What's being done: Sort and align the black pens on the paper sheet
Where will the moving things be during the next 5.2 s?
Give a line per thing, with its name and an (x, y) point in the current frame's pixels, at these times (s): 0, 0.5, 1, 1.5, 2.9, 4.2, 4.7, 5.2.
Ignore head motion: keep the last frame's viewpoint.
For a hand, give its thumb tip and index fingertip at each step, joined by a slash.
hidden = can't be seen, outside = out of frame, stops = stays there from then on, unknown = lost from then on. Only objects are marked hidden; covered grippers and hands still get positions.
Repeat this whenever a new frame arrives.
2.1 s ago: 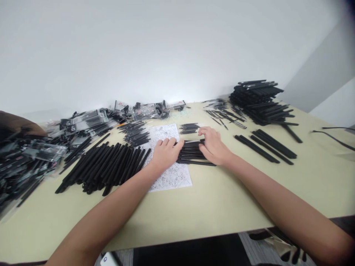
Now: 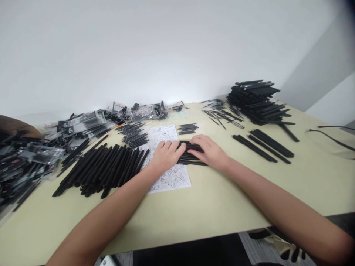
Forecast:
left hand: (180, 149)/(183, 145) (177, 144)/(175, 142) (174, 145)/(174, 140) (177, 144)/(175, 140) (179, 145)/(175, 141) (178, 144)/(175, 143) stops
right hand: (191, 150)/(188, 143) (200, 139)/(198, 138) (200, 137)/(197, 137) (200, 137)/(198, 137) (199, 138)/(197, 136) (197, 141)/(196, 138) stops

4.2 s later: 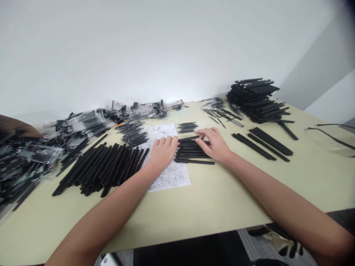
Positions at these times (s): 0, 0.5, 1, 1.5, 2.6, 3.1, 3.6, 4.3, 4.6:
slim black pen: (189, 138) (188, 139) (188, 139) (188, 140) (189, 141) (190, 141) (185, 138) (195, 143) (195, 143)
left hand: (177, 143)/(174, 142) (178, 144)/(175, 142) (179, 144)/(174, 143) (179, 144)/(174, 142) (181, 145)/(174, 144) (179, 146)/(178, 142) (174, 143)/(169, 144) (123, 136)/(122, 134) (107, 153)/(106, 149)
right hand: (197, 139)/(195, 136) (197, 140)/(196, 139) (196, 141)/(196, 138) (196, 141)/(197, 140) (193, 143)/(196, 142) (196, 139)/(200, 147) (194, 143)/(193, 137) (178, 165)/(171, 163) (174, 172)/(171, 172)

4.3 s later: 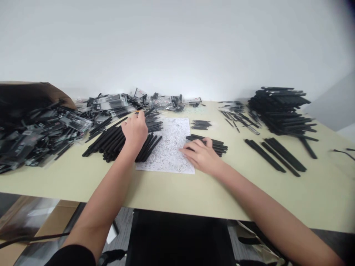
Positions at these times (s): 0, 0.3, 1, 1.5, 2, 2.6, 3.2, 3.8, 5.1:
black pen in matte sleeve: hidden hidden hidden hidden hidden (197, 127) (202, 129) (201, 130) (191, 138)
left hand: (143, 119)/(142, 117) (127, 131)/(126, 128) (126, 129)/(126, 129) (185, 138)/(184, 137) (187, 140)/(187, 141) (177, 132)/(179, 133) (179, 132)/(180, 133) (180, 134)/(182, 135) (188, 141)/(189, 136)
right hand: (187, 154)/(180, 151) (182, 159)/(178, 159) (182, 158)/(181, 161) (180, 156)/(176, 159) (184, 155)/(178, 156) (219, 129)/(219, 129) (225, 128)/(226, 128) (225, 127)/(226, 130) (208, 133)/(210, 137)

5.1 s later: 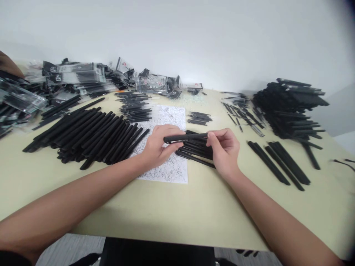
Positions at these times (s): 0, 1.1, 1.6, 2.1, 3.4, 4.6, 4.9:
black pen in matte sleeve: (187, 137) (191, 143) (192, 143) (192, 145) (192, 143) stops
left hand: (183, 144)/(185, 137) (185, 146)/(187, 142) (185, 146)/(187, 142) (186, 147)/(188, 144) (187, 148)/(188, 140) (187, 145)/(185, 142) (186, 145)/(184, 142)
right hand: (210, 133)/(211, 137) (210, 145)/(208, 143) (209, 147)/(206, 144) (208, 148)/(207, 147) (210, 147)/(209, 142) (206, 146)/(204, 142) (206, 145)/(203, 142)

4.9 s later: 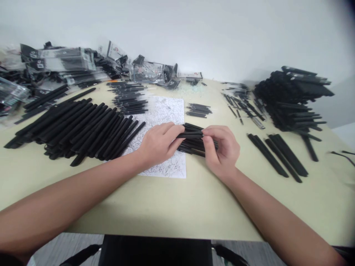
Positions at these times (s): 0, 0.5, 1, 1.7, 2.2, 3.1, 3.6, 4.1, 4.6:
right hand: (205, 138)/(202, 135) (204, 139)/(202, 137) (197, 139)/(200, 142) (194, 140)/(195, 134) (194, 141)/(194, 135) (194, 145)/(194, 139) (194, 143)/(194, 140) (195, 140)/(195, 139) (197, 140)/(199, 136)

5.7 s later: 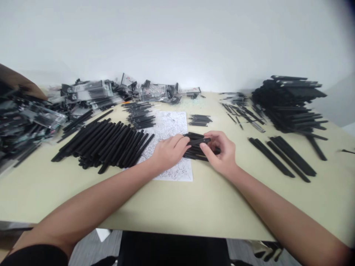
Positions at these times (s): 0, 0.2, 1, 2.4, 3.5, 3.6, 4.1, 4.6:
left hand: (189, 146)/(187, 141) (188, 145)/(186, 141) (185, 142)/(182, 142) (184, 144)/(185, 141) (189, 152)/(189, 148) (190, 153)/(190, 148) (191, 154)/(190, 149) (189, 151)/(188, 149)
right hand: (202, 144)/(205, 137) (205, 139)/(207, 147) (206, 136)/(202, 138) (202, 141)/(205, 143) (206, 143)/(206, 144) (206, 143)/(206, 145) (205, 143)/(206, 145) (201, 139)/(201, 140)

